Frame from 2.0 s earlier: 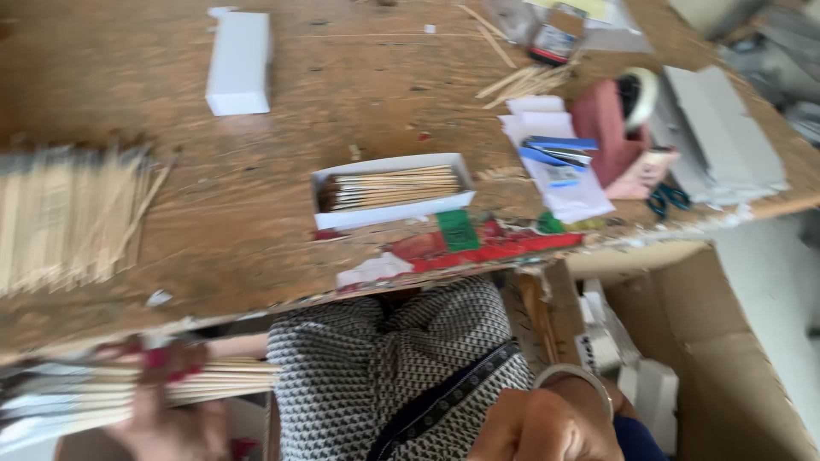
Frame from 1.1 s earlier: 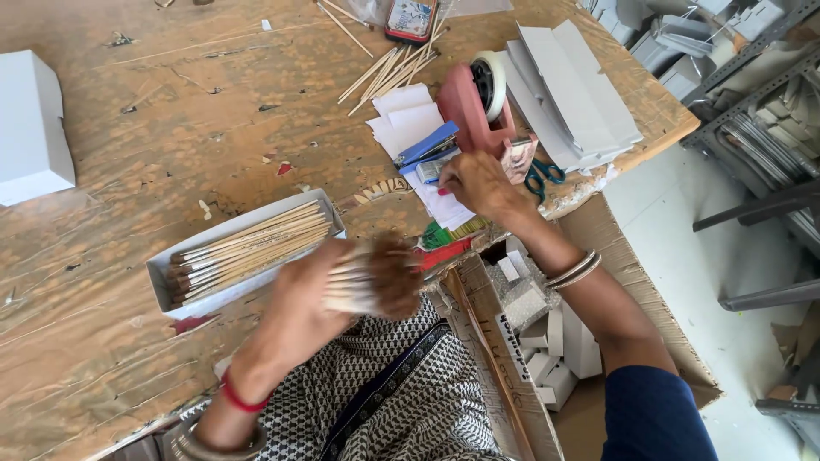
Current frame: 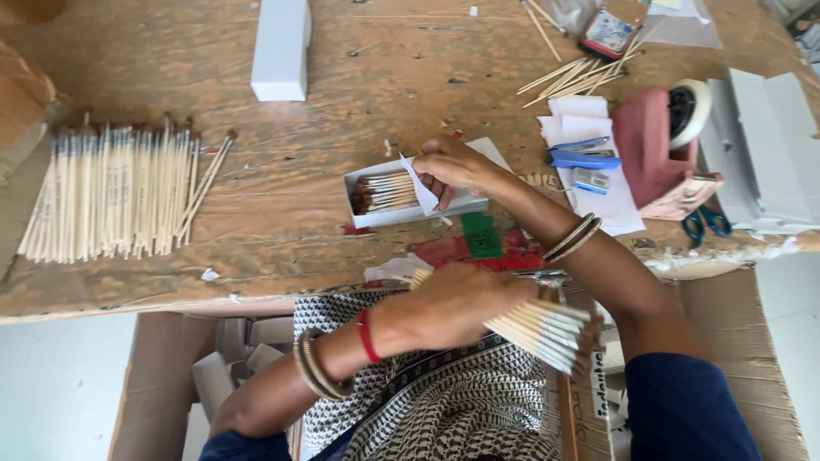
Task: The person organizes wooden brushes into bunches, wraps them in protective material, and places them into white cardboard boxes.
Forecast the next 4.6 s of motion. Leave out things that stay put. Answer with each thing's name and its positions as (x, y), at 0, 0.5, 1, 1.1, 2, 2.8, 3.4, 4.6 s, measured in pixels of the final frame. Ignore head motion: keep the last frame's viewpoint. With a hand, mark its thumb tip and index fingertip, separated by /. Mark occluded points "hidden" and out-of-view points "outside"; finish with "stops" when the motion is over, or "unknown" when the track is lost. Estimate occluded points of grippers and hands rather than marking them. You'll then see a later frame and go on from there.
white cardboard box tray with brushes: (413, 191) (413, 191) (413, 191) (413, 191) (413, 191) (430, 206) (402, 192) (416, 204)
bunch of wooden brushes: (512, 318) (413, 99) (418, 139) (423, 150) (411, 197) (423, 211) (421, 201) (421, 201)
white paper slip: (451, 174) (447, 187) (435, 184) (423, 197) hidden hidden hidden hidden
white paper slip: (602, 192) (602, 192) (602, 192) (602, 192) (602, 192) (602, 192) (602, 192) (583, 157)
bubble wrap piece: hidden hidden hidden hidden hidden (445, 283) (431, 251) (431, 251)
left hand: (477, 302)/(520, 302) (415, 139)/(425, 91) (407, 175)/(420, 142) (408, 186)/(416, 158) (396, 219)/(380, 178) (351, 267)/(344, 197) (342, 255)/(307, 175) (548, 212)/(560, 193)
right hand: (416, 167)/(423, 179) (405, 173)/(403, 181) (420, 173)/(415, 178) (438, 165)/(427, 166) (408, 243)/(412, 179) (498, 243)/(485, 170) (540, 386)/(531, 398) (597, 145)/(598, 147)

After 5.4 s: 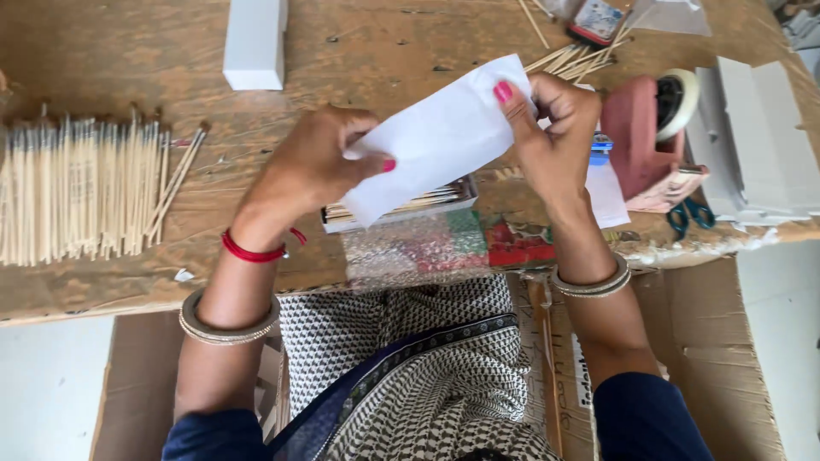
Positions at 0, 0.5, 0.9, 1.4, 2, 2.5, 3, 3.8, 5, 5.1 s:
white cardboard box tray with brushes: (398, 207) (398, 207) (398, 207) (398, 207) (398, 207) (398, 207) (398, 207) (398, 207) (385, 181) (384, 179)
white paper slip: (438, 138) (393, 180) (387, 182) (396, 183) (396, 183) (398, 186) (398, 186) (398, 186) (369, 178) (367, 177)
bubble wrap piece: (415, 248) (415, 248) (415, 248) (415, 248) (419, 228) (397, 160) (399, 180) (385, 198) (354, 184) (352, 183)
white cardboard box lid: hidden hidden hidden hidden hidden hidden hidden (686, 354) (652, 349) (679, 347)
left hand: (396, 161)/(392, 150) (328, 171)/(304, 142) (439, 207)/(400, 164) (425, 223)/(372, 174) (368, 254)/(377, 198) (346, 177)/(340, 165) (352, 174)/(362, 174) (382, 246)/(387, 175) unknown
right hand: (485, 103)/(493, 115) (451, 162)/(458, 153) (457, 161)/(468, 157) (418, 232)/(422, 166) (456, 221)/(430, 189) (430, 164)/(435, 160) (461, 157)/(441, 161) (391, 236)/(404, 174) (659, 345)/(679, 337) (680, 327)/(707, 313)

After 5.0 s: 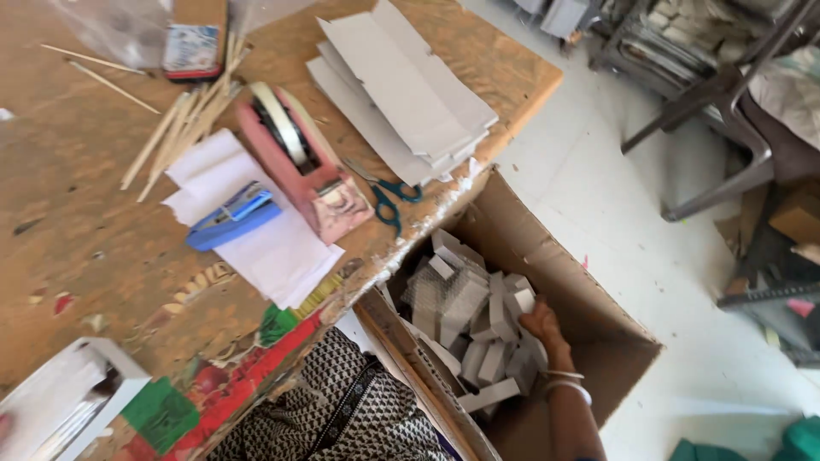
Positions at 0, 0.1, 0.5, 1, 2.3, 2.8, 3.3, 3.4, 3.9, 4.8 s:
white cardboard box tray with brushes: (34, 443) (38, 437) outside outside outside hidden hidden hidden hidden hidden
white paper slip: (24, 437) (28, 432) outside hidden hidden hidden hidden hidden hidden hidden
bubble wrap piece: (35, 432) (37, 428) (74, 433) hidden hidden hidden hidden hidden hidden hidden
white cardboard box lid: (525, 318) (538, 313) outside outside outside outside outside outside outside outside
right hand: (525, 317)/(538, 296) (526, 301)/(541, 273) outside outside outside outside/(34, 459) (71, 456)/(22, 433) outside/(21, 445) (145, 410)/(121, 405) (338, 221)/(336, 221)

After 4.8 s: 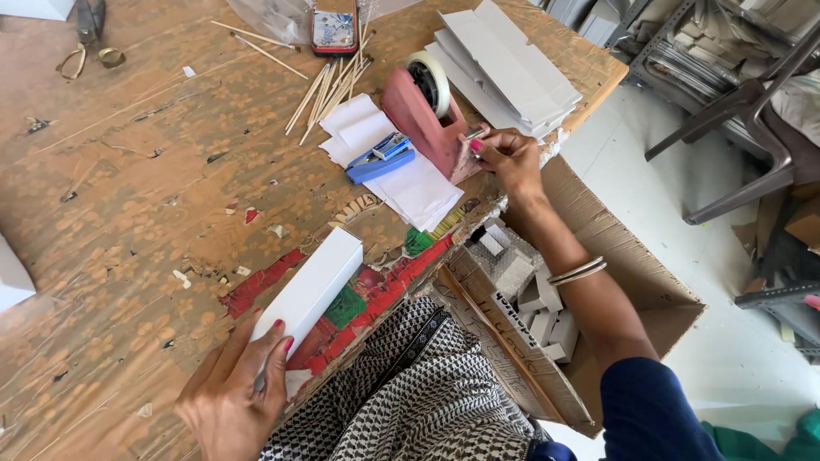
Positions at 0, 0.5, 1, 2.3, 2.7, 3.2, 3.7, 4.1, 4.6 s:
white cardboard box lid: (305, 295) (328, 283) (328, 291) (235, 317) (228, 327) (291, 323) (263, 285) (254, 259) (309, 294)
left hand: (279, 343)/(274, 329) (292, 327)/(287, 305) (284, 356)/(317, 316) (227, 319)/(208, 309) (218, 326)/(191, 305) (311, 346)/(280, 342) (280, 344)/(288, 305) (271, 325)/(203, 278) (273, 340)/(282, 325)
right hand: (479, 146)/(478, 146) (369, 279)/(332, 325) (378, 306)/(341, 332) (473, 125)/(471, 126) (480, 155)/(478, 155) (393, 275)/(329, 347) (372, 302)/(312, 313) (481, 149)/(476, 126) (477, 131)/(474, 131)

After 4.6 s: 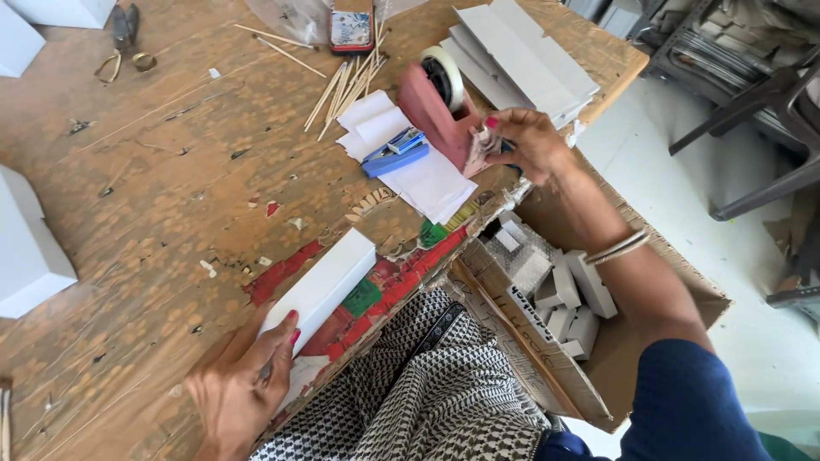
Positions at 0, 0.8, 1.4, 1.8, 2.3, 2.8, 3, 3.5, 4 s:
white cardboard box lid: (318, 291) (339, 282) (329, 288) (217, 300) (226, 311) (224, 312) (214, 308) (269, 336) (259, 270)
left hand: (282, 335)/(291, 321) (306, 324)/(304, 307) (273, 353)/(319, 327) (237, 336)/(180, 290) (217, 311)/(195, 303) (217, 320)/(194, 305) (230, 319)/(202, 298) (293, 360)/(255, 349) (274, 329)/(289, 303)
right hand: (491, 128)/(488, 128) (385, 272)/(350, 315) (402, 283)/(388, 289) (377, 291)/(363, 272) (486, 113)/(486, 117) (494, 137)/(493, 140) (494, 152)/(493, 153) (364, 280)/(297, 371) (346, 276)/(292, 328)

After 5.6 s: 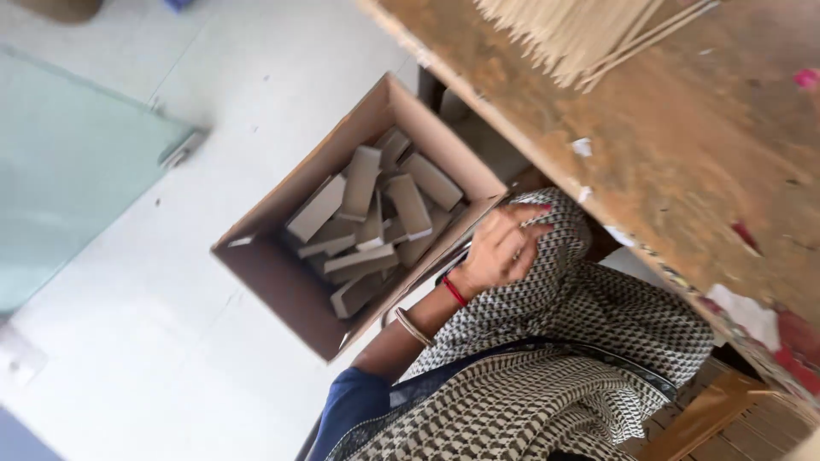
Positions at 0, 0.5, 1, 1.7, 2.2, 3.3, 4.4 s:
empty white cardboard box tray: (360, 182) (360, 182) (355, 222) outside hidden outside outside
bubble wrap piece: hidden hidden hidden hidden (788, 444) outside (708, 311)
left hand: (528, 237)/(544, 230) (373, 252)/(370, 239) (351, 219)/(352, 213) (759, 257)/(817, 240) (693, 319)/(739, 309) (799, 413)/outside (707, 233)/(710, 231)

